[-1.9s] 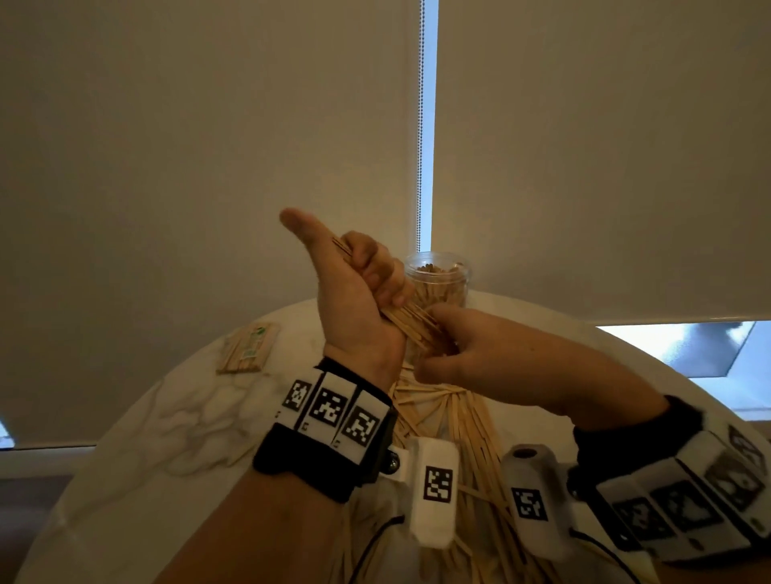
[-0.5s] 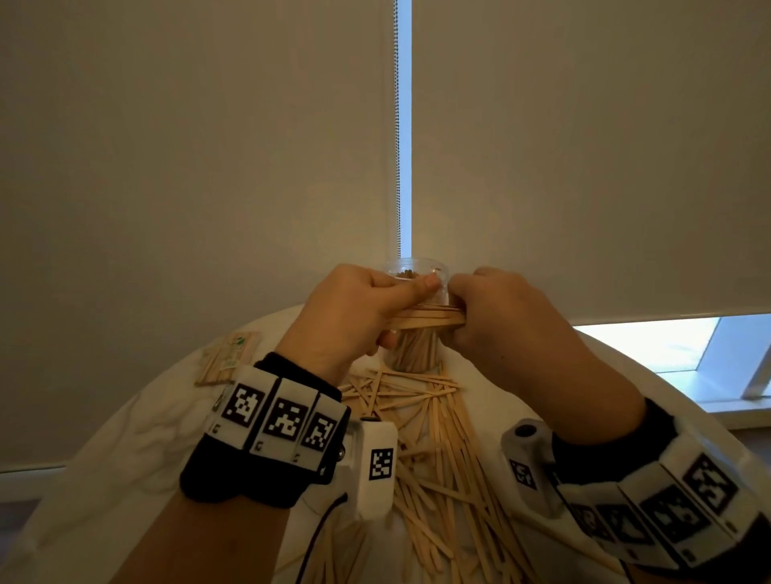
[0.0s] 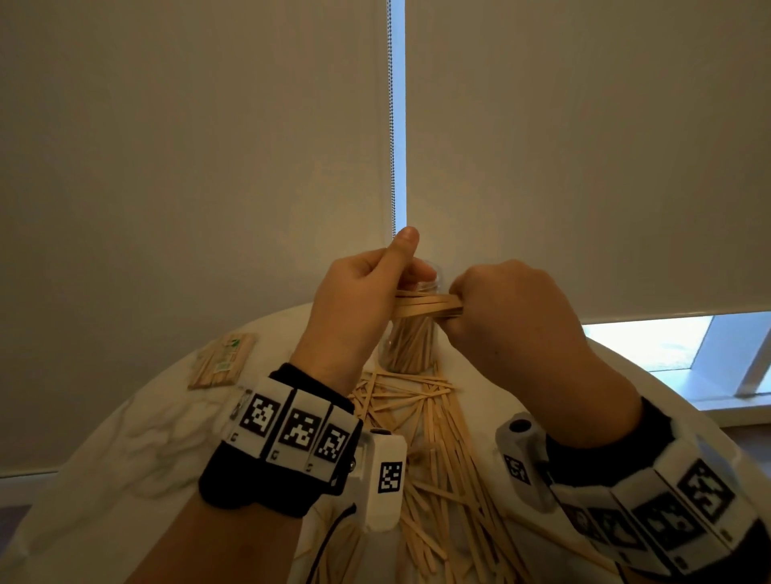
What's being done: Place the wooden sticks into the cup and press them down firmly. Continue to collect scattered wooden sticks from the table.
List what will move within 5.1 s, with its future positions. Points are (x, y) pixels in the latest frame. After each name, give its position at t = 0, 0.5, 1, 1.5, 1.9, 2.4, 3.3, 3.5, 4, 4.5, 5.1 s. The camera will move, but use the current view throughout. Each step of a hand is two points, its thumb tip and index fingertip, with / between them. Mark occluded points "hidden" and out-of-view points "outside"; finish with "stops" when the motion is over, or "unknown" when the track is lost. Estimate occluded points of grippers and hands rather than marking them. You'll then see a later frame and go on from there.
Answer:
bundle of wooden sticks: (428, 305) (443, 311) (413, 303) (445, 253) (412, 290) (412, 297) (412, 300) (415, 293) (411, 300) hidden hidden
left hand: (412, 231)/(434, 277) (440, 241)/(450, 298) (383, 253)/(381, 304) (346, 283)/(361, 307) (430, 298)/(372, 261) (426, 306)/(384, 269) (423, 308)/(384, 273) (425, 309)/(384, 272) (423, 309)/(383, 272) (427, 311)/(393, 287) (388, 436)/(348, 433)
right hand: (430, 296)/(449, 308) (446, 320)/(475, 350) (391, 317)/(427, 305) (453, 235)/(469, 268) (400, 262)/(430, 264) (393, 256)/(424, 270) (397, 258)/(397, 259) (417, 255)/(409, 259) (404, 268)/(396, 273) (410, 235)/(420, 256) (406, 449)/(490, 481)

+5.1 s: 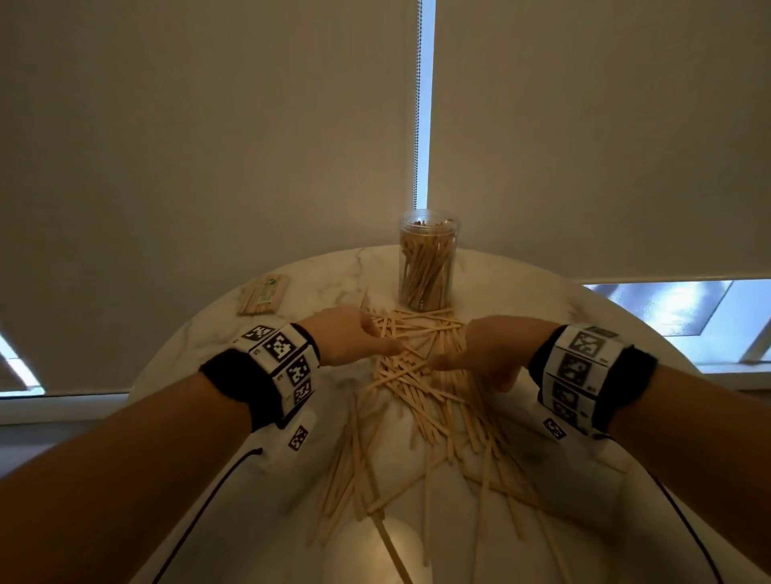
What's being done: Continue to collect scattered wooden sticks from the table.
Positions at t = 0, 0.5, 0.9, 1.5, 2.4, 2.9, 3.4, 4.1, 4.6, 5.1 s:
bundle of wooden sticks: (352, 464) (348, 449) (345, 434) (364, 382) (392, 302) (380, 311) (386, 325) (376, 337) (396, 328) (397, 309)
small bunch of wooden sticks: (479, 415) (478, 417) (488, 418) (483, 335) hidden hidden hidden hidden hidden hidden
small bunch of wooden sticks: hidden hidden hidden hidden hidden (506, 478) (480, 456) (471, 448) (511, 410) (482, 309)
left hand: (409, 347)/(374, 349) (376, 441)/(343, 433) (363, 427)/(348, 427) (354, 361)/(357, 375) (405, 283)/(419, 304) (396, 280)/(402, 318) (407, 293)/(411, 331) (387, 304)/(395, 333) (399, 302)/(408, 326) (416, 230)/(417, 276)
right hand: (422, 360)/(489, 387) (442, 397)/(481, 399) (463, 394)/(476, 404) (475, 338)/(479, 344) (399, 331)/(422, 334) outside/(573, 447) (474, 456)/(508, 459) (477, 453)/(498, 447) (514, 417)/(515, 416) (479, 312)/(479, 314)

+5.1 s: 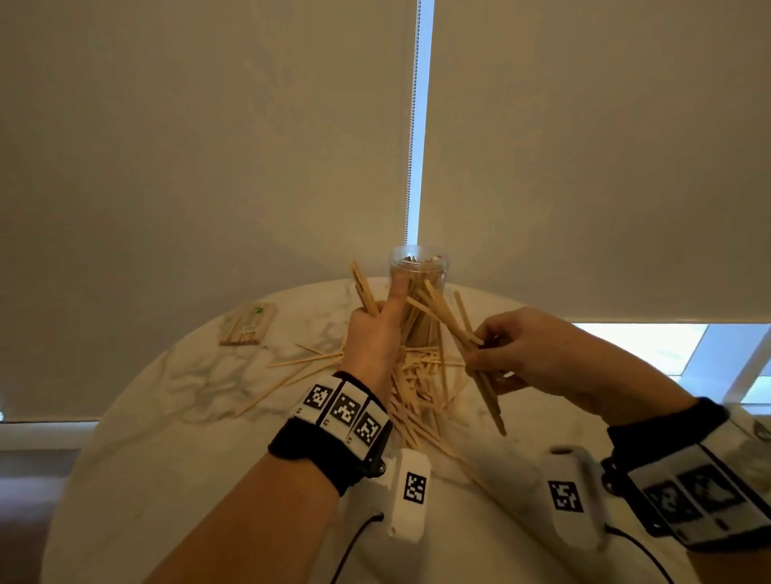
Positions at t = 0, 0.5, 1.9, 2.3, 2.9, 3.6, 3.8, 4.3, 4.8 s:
bundle of wooden sticks: (383, 343) (399, 313) (452, 293) (450, 301) (431, 262) (438, 283) (482, 270) (430, 258) (418, 279)
left hand: (404, 269)/(404, 314) (406, 272)/(425, 292) (466, 304)/(459, 286) (493, 326)/(458, 208) (375, 194)/(433, 211) (421, 242)/(434, 289) (388, 247)/(402, 277) (441, 285)/(404, 266) (432, 289)/(400, 272)
right hand: (464, 354)/(465, 356) (409, 316)/(410, 327) (461, 227)/(452, 261) (447, 263)/(455, 305) (460, 225)/(457, 280) (453, 241)/(467, 293) (501, 232)/(511, 277) (428, 225)/(454, 234) (403, 256)/(418, 257)

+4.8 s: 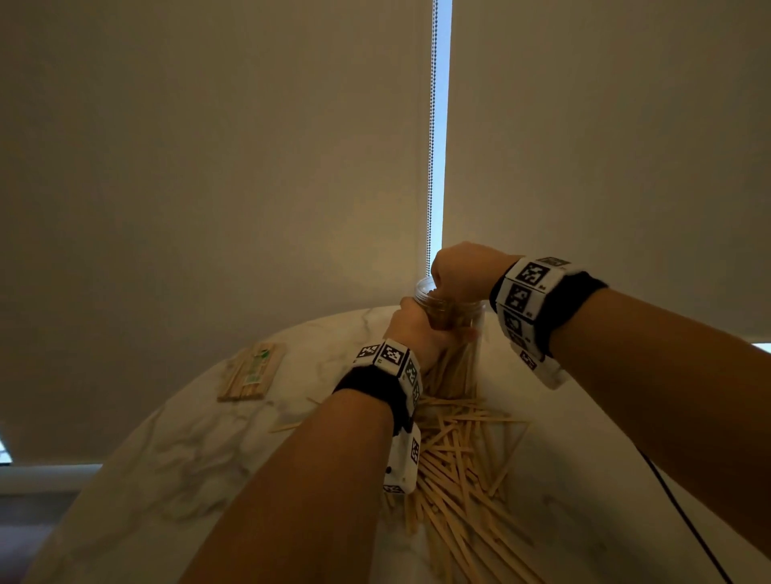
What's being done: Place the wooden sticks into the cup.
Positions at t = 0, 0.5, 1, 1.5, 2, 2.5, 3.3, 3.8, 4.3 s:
thick bundle of wooden sticks: (455, 464) (455, 464) (455, 464) (455, 464) (455, 464) (455, 464) (447, 482) (432, 557) (443, 563)
left hand: (470, 331)/(428, 308) (472, 334)/(427, 309) (476, 352)/(426, 312) (397, 338)/(411, 338) (394, 378)/(412, 374) (403, 374)/(408, 374) (394, 424)/(406, 419) (357, 457)/(309, 473) (440, 533)/(427, 515)
right hand: (431, 289)/(449, 289) (431, 287)/(448, 292) (478, 260)/(480, 281) (473, 354)/(457, 352) (512, 369)/(477, 369) (463, 373)/(465, 367) (502, 489)/(500, 453) (499, 480)/(565, 515) (457, 510)/(462, 514)

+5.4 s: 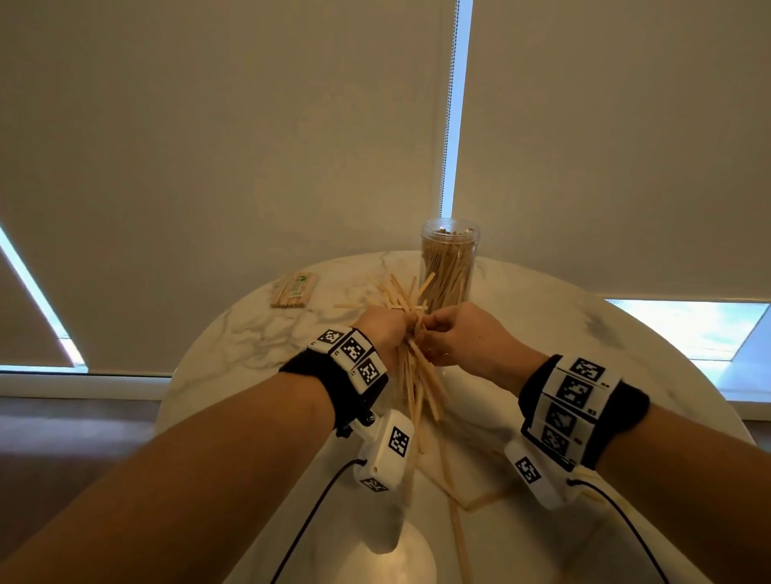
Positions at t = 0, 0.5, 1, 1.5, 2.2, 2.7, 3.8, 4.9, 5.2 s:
thick bundle of wooden sticks: (412, 331) (407, 300) (401, 249) (398, 226) (409, 220) (481, 214) (407, 204) (449, 208) (449, 210)
single wooden stick: hidden hidden hidden (428, 298) (475, 255) (496, 186) hidden hidden hidden
left hand: (416, 326)/(428, 333) (403, 271)/(414, 279) (406, 241)/(408, 236) (396, 205)/(409, 207) (411, 184)/(425, 209) (490, 200)/(506, 234) (399, 166)/(419, 190) (454, 202)/(468, 209) (460, 200)/(475, 214)
right hand: (420, 334)/(412, 339) (407, 336)/(416, 327) (416, 306)/(430, 327) (412, 299)/(419, 306) (473, 233)/(469, 238) (487, 188)/(516, 137) (443, 300)/(444, 276) (447, 229)/(444, 237) (453, 236)/(456, 244)

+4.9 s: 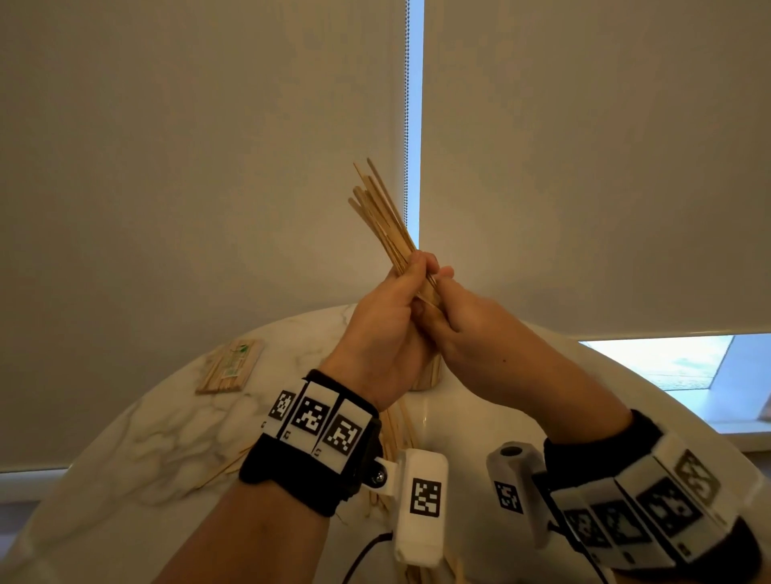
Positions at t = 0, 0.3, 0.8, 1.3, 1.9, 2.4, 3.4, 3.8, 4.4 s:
thick bundle of wooden sticks: (412, 267) (413, 270) (411, 271) (419, 318) (429, 340) (445, 340) (443, 321) (427, 325) (435, 331)
left hand: (418, 260)/(437, 268) (425, 257)/(447, 274) (386, 216)/(422, 258) (390, 253)/(380, 239) (424, 264)/(443, 294) (486, 306)/(475, 330) (421, 318)/(427, 314) (411, 238)/(426, 290) (459, 289)/(445, 328)
right hand: (411, 296)/(409, 304) (420, 303)/(425, 312) (433, 304)/(421, 313) (412, 343)/(419, 347) (444, 344)/(455, 352) (454, 338)/(458, 345) (459, 368)/(451, 305) (431, 327)/(447, 338) (422, 346)/(431, 341)

